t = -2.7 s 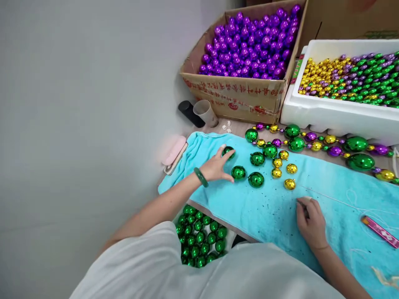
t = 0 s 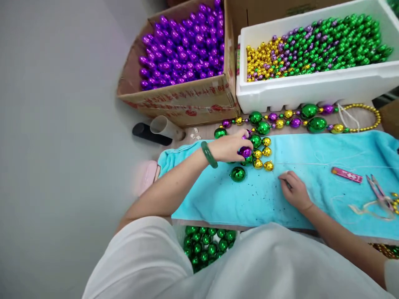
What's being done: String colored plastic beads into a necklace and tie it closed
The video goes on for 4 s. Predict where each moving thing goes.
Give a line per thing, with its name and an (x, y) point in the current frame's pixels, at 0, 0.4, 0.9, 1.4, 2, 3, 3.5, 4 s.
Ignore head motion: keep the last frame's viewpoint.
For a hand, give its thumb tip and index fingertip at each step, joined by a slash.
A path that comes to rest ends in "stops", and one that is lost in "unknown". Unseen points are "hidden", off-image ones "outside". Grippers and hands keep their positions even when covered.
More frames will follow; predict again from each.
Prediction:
handful of purple beads: (246, 151) (243, 143) stops
handful of purple beads: hidden hidden hidden hidden (236, 139) (225, 144) stops
handful of small green beads: hidden hidden hidden hidden hidden hidden (370, 36) (374, 44)
left hand: (244, 157)/(252, 148) (242, 151)/(249, 137) (203, 58)/(194, 61) (223, 78)/(219, 73) (238, 147)/(237, 139) unknown
right hand: (283, 179)/(278, 178) (283, 179)/(278, 178) (283, 179)/(278, 179) (282, 179)/(278, 178) (283, 179)/(278, 179) (332, 47)/(338, 38) (364, 20)/(364, 26) (369, 25)/(357, 32)

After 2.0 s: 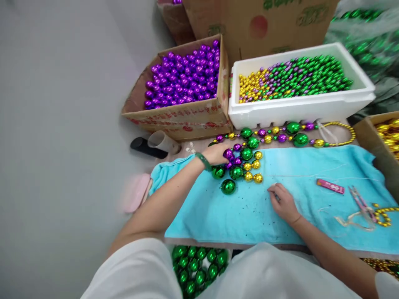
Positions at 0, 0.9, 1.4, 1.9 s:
handful of purple beads: (228, 154) (219, 159) stops
handful of small green beads: hidden hidden (332, 74) (329, 83)
right hand: (272, 193)/(267, 193) (305, 81)/(310, 75) (326, 64)/(326, 68) (324, 70)/(316, 75)

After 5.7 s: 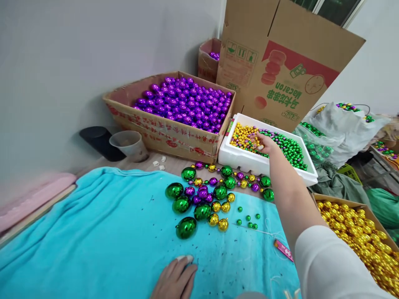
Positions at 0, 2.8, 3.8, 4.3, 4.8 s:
handful of small gold beads: (254, 140) (251, 207) stops
right hand: (256, 133)/(252, 137) (258, 144)/(255, 141) (254, 143)/(255, 143) (255, 128)/(256, 133) (239, 148)/(239, 147)

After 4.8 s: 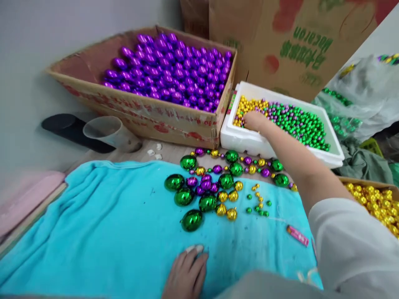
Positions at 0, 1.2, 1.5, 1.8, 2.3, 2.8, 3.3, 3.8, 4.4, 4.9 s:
long needle with white thread: (272, 218) (276, 223) (278, 223) (313, 236) (350, 268) (315, 272) (296, 264) (291, 259) (301, 255) (299, 244)
small green bead: hidden hidden hidden hidden hidden (277, 218) (265, 220) (268, 221) (294, 251) (297, 250)
right hand: (244, 126)/(243, 124) (283, 220)/(277, 215) (283, 218)/(278, 216) (296, 226)/(294, 224) (326, 258)/(317, 247) (309, 272)/(306, 270) (301, 275)/(297, 273) (298, 271)/(292, 268) (299, 262)/(295, 260) (302, 261)/(298, 258)

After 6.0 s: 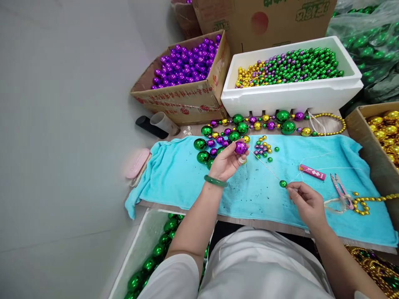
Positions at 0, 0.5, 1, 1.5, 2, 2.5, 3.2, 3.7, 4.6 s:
long needle with white thread: (274, 174) (274, 174) (275, 173) (276, 174) (276, 173) (278, 176) (281, 152) (274, 154) (276, 153)
small green bead: (283, 184) (284, 183) (285, 183) (285, 183) (285, 182) (283, 181) (295, 174) (290, 174) (294, 176)
purple bead: (241, 148) (255, 155) (259, 157) (262, 158) (263, 157) (272, 166) (289, 164) (283, 165) (286, 167)
small gold bead: hidden hidden hidden hidden hidden hidden (267, 132) (265, 138) (281, 159)
left hand: (236, 142)/(244, 141) (255, 156)/(256, 144) (259, 160)/(260, 148) (261, 162)/(265, 150) (262, 160)/(267, 149) (273, 172)/(276, 158) (269, 135)/(271, 132) (265, 141)/(267, 134) (254, 154)/(254, 145)
right hand: (289, 189)/(286, 191) (290, 189)/(288, 191) (291, 187)/(289, 189) (290, 186)/(288, 188) (289, 186)/(288, 188) (289, 185)/(287, 186) (300, 179)/(297, 180) (295, 179)/(293, 181) (296, 181)/(295, 183)

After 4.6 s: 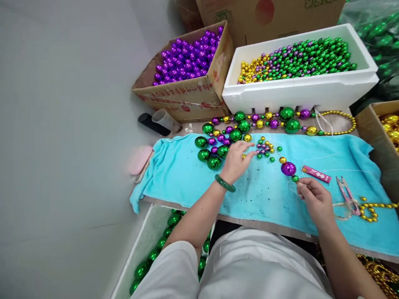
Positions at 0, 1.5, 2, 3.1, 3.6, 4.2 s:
large green bead: hidden (242, 151) (255, 161) (257, 176) (254, 172) (257, 172)
long needle with white thread: (278, 154) (258, 163) (263, 167) hidden hidden hidden
small green bead: (295, 179) (284, 184) (284, 185) hidden hidden (279, 188)
purple bead: (288, 169) (274, 176) (275, 176) (276, 185) (273, 184) (273, 183)
small gold bead: (282, 160) (266, 168) (267, 169) (272, 181) (269, 180) hidden
left hand: (255, 154)/(255, 145) (244, 159)/(245, 141) (252, 160)/(249, 145) (263, 189)/(260, 151) (258, 179)/(259, 157) (263, 182)/(264, 156)
right hand: (298, 184)/(297, 186) (290, 190)/(288, 191) (289, 190)/(287, 191) (280, 190)/(282, 188) (278, 189)/(277, 189) (278, 190)/(279, 186)

